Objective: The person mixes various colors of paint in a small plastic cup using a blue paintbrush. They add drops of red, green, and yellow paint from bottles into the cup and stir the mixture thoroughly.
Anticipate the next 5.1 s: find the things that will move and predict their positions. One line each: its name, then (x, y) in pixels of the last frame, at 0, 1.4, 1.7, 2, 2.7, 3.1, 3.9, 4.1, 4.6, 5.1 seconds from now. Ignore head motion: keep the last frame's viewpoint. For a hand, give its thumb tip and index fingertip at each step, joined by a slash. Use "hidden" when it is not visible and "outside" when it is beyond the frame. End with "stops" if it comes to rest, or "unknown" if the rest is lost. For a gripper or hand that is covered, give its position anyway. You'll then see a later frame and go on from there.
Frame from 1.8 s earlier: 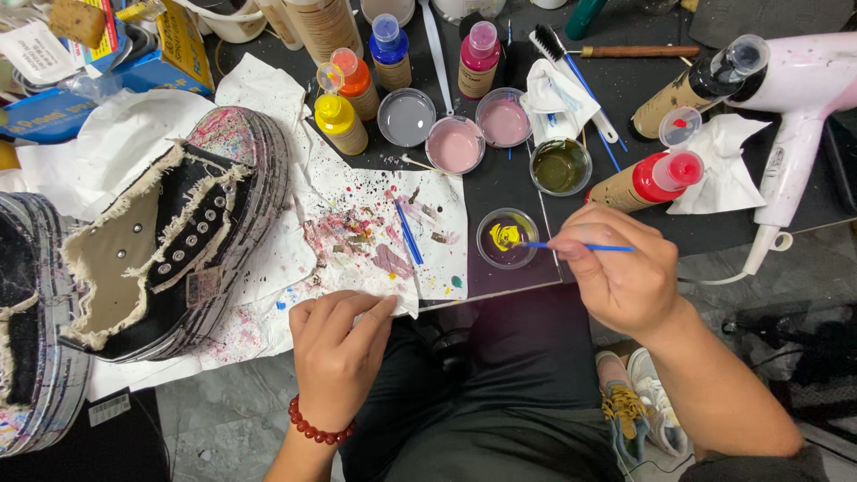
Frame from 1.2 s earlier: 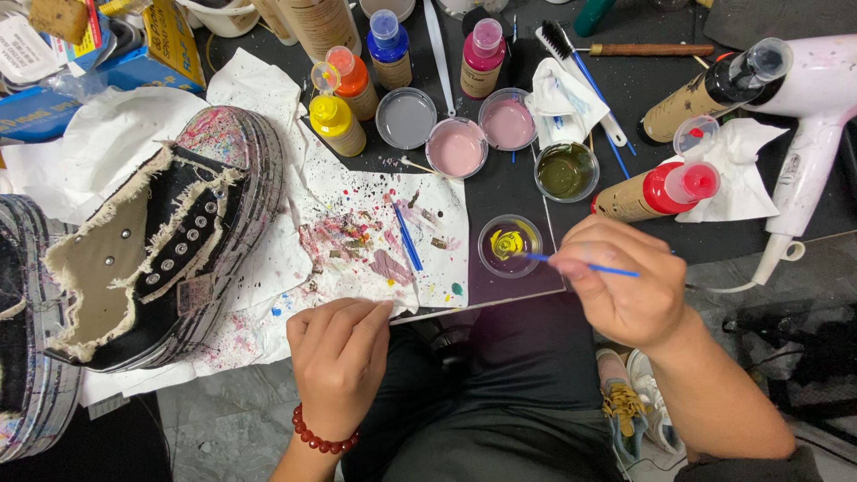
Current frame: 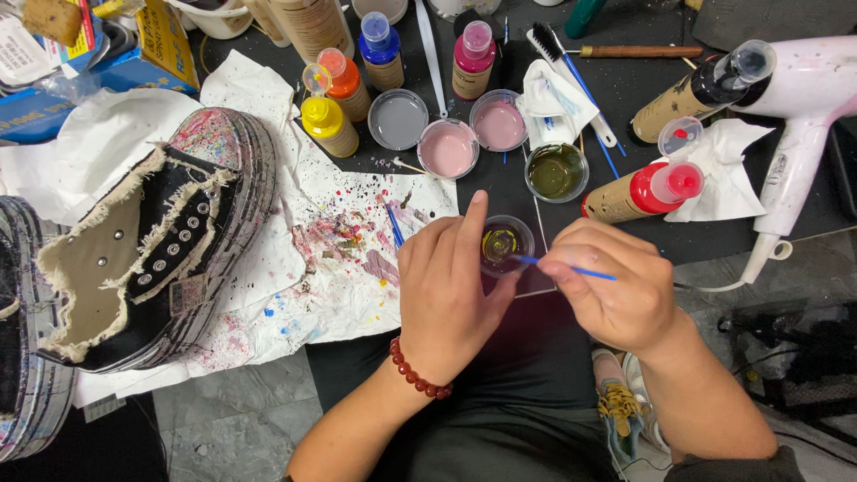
blue paintbrush: (562, 266) (554, 463) (556, 460) (549, 467) (533, 478) (532, 479) (548, 459) (542, 452) (531, 448) (533, 433)
clear plastic cup of dark mixed paint: (503, 246) (480, 384) (479, 387) (476, 387) (478, 390) (476, 390) (477, 399) (476, 394) stops
left hand: (506, 272)/(480, 192) (495, 402)/(396, 366) (493, 406)/(394, 367) (492, 409)/(393, 373) (490, 414)/(394, 375) (488, 417)/(390, 369) (479, 436)/(411, 344) (481, 432)/(412, 341) (469, 431)/(437, 357) (463, 438)/(448, 372)
right hand: (545, 258)/(550, 259) (529, 473)/(535, 444) (529, 458)/(542, 437) (527, 476)/(537, 450) outside/(518, 459) (511, 477)/(523, 451) (520, 455)/(529, 439) (517, 445)/(524, 435) (516, 450)/(515, 432) (514, 423)/(514, 417)

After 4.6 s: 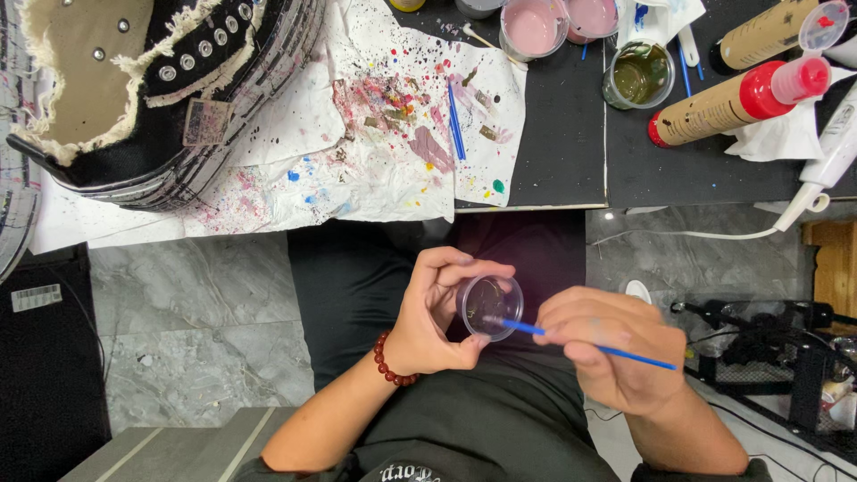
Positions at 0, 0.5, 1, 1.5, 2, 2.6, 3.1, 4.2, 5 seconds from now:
blue paintbrush: (581, 343) (584, 330) (566, 339) (578, 330) (573, 340) (576, 353) (577, 344) (570, 336) (570, 319)
left hand: (486, 342)/(467, 262) (481, 347)/(474, 280) (482, 343)/(479, 277) (474, 337)/(479, 275) (470, 338)/(490, 273) (470, 334)/(486, 269) (471, 330)/(486, 263) (464, 323)/(479, 255) (454, 315)/(485, 264)
right hand: (567, 341)/(561, 329) (564, 318)/(562, 314) (548, 330)/(551, 330) (565, 322)/(569, 315) (561, 341)/(560, 325) (550, 349)/(555, 340) (561, 339)/(556, 325) (549, 324)/(550, 323) (546, 318)/(547, 306)

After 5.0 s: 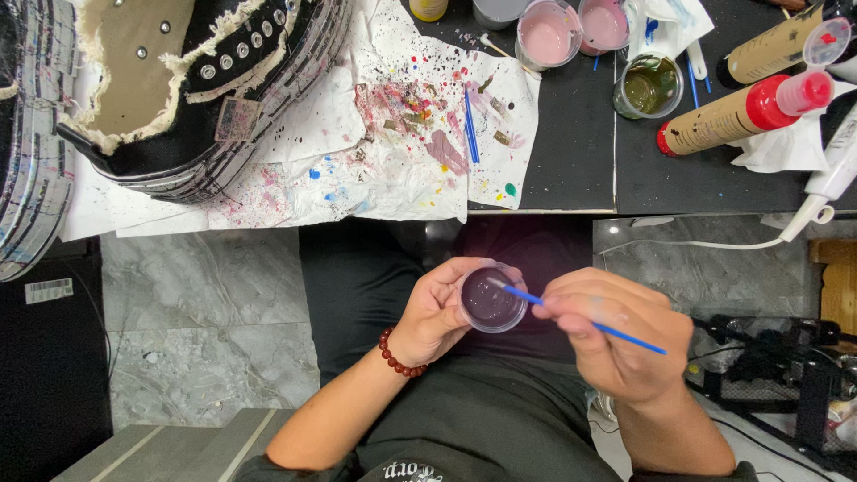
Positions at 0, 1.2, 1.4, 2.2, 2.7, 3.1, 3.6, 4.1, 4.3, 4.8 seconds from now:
blue paintbrush: (578, 317) (582, 344) (596, 356) (608, 369) (599, 332) (593, 305) (611, 303) (609, 303) (599, 312) (600, 321)
clear plastic cup of dark mixed paint: (493, 299) (495, 296) (495, 302) (483, 291) (485, 280) stops
left hand: (464, 314)/(494, 266) (467, 316)/(484, 253) (461, 319)/(485, 255) (453, 312)/(477, 245) (464, 302)/(474, 243) (468, 305)/(478, 247) stops
right hand: (556, 316)/(556, 305) (562, 350)/(563, 327) (581, 367)/(576, 328) (588, 370)/(585, 334) (580, 324)/(578, 309) (572, 297)/(574, 299) (593, 290)/(586, 289) (595, 291)/(587, 286) (584, 298)/(580, 296) (589, 310)/(582, 309)

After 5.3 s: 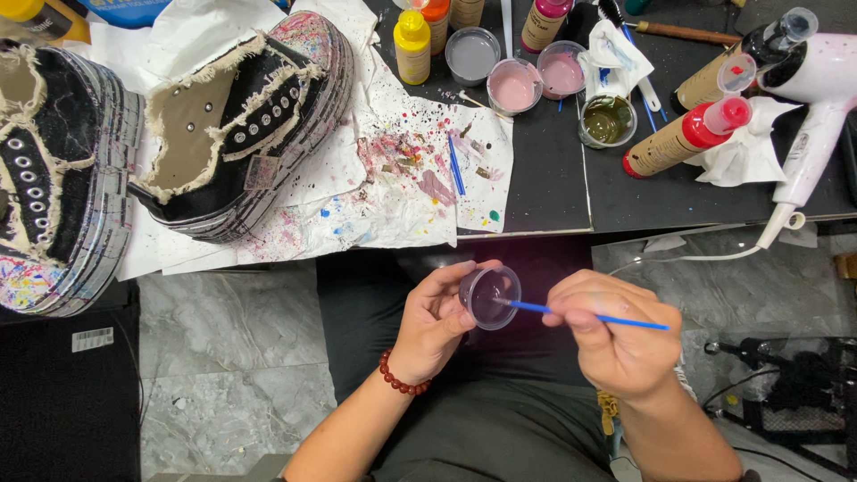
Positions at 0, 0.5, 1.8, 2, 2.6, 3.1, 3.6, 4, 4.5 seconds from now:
blue paintbrush: (581, 313) (593, 266) (660, 181) (655, 181) (651, 186) (640, 189) (641, 191) (642, 192) (658, 193)
clear plastic cup of dark mixed paint: (490, 297) (498, 291) (557, 187) stops
magenta paint bottle: (542, 25) (542, 25) (542, 25) (545, 10) (493, 94) (452, 243) (460, 237) (476, 209) (481, 177)
left hand: (471, 315)/(476, 264) (478, 313)/(479, 265) (558, 93)/(570, 23) outside (540, 47)/(556, 7) (459, 227)/(448, 165) (459, 202)/(501, 189) (537, 208)/(490, 148) (506, 172)/(530, 139)
right hand: (569, 308)/(565, 304) (592, 255)/(580, 258) (665, 175)/(635, 170) (662, 172)/(628, 171) (658, 176)/(625, 177) (649, 178)/(619, 175) (651, 183)/(619, 180) (653, 183)/(619, 181) (670, 186)/(636, 179)

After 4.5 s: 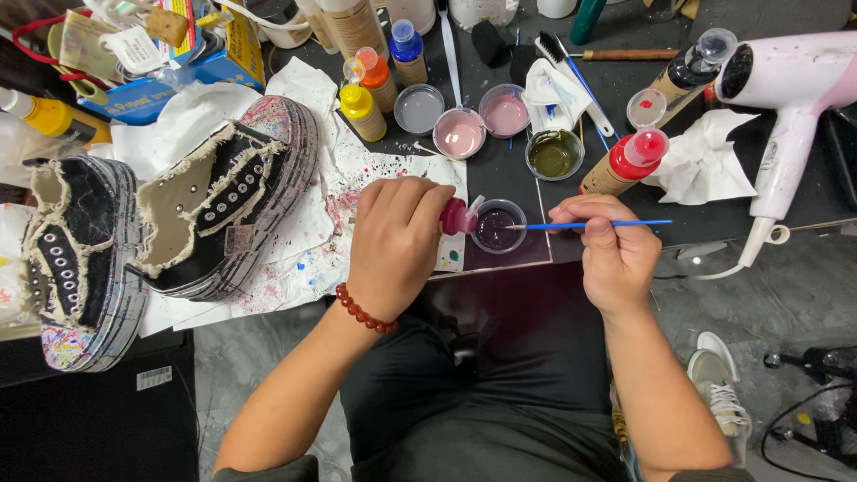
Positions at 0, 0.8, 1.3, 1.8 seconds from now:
blue paintbrush: (589, 225) (594, 223) (575, 227) (550, 226)
magenta paint bottle: (445, 214) (466, 220) (459, 216) (425, 197)
left hand: (437, 219)/(448, 190) (469, 214)/(479, 190) (451, 212)/(467, 187) (448, 203)/(393, 124)
right hand: (595, 219)/(571, 211) (598, 220)/(574, 214) (567, 220)/(555, 214) (536, 212)/(533, 206)

